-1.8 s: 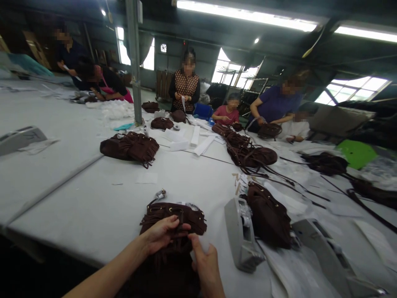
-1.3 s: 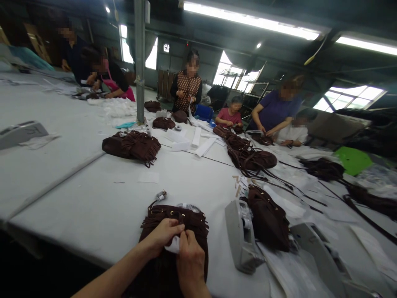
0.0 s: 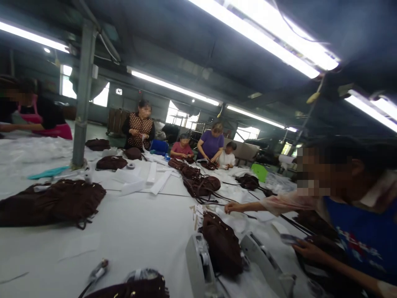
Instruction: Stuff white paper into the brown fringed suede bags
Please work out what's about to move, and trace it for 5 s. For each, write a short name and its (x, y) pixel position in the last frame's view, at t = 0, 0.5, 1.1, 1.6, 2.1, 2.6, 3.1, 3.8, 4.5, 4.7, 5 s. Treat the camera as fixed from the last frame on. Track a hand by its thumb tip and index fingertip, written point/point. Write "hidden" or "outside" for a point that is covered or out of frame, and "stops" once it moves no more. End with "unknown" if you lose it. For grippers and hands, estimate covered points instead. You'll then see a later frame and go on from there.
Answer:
white paper sheet: outside outside outside outside (142, 296) (159, 277) (161, 258) outside outside outside outside

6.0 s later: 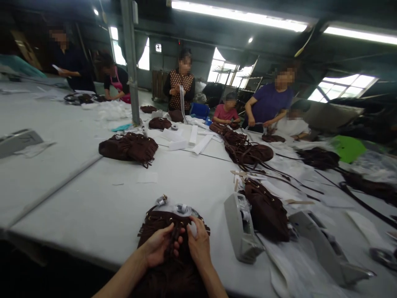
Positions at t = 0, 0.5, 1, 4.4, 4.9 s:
brown fringed suede bag: (172, 251) (169, 252) (170, 259) (181, 249) (180, 250)
white paper sheet: (193, 229) (189, 228) (191, 227) hidden (218, 260)
left hand: (175, 222)/(183, 230) (175, 229)/(182, 238) (174, 232)/(181, 241) (185, 229)/(186, 230) (176, 224)/(176, 221)

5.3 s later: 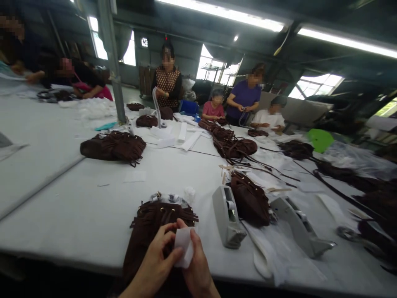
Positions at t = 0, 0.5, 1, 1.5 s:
white paper sheet: (184, 247) (181, 237) (197, 252) (173, 254)
left hand: (180, 242)/(180, 239) (172, 241)/(168, 231) (156, 222)/(158, 226) (167, 203)/(166, 213)
right hand: (194, 226)/(181, 219) (191, 236)/(188, 228) (200, 239)/(202, 230) (173, 234)/(170, 236)

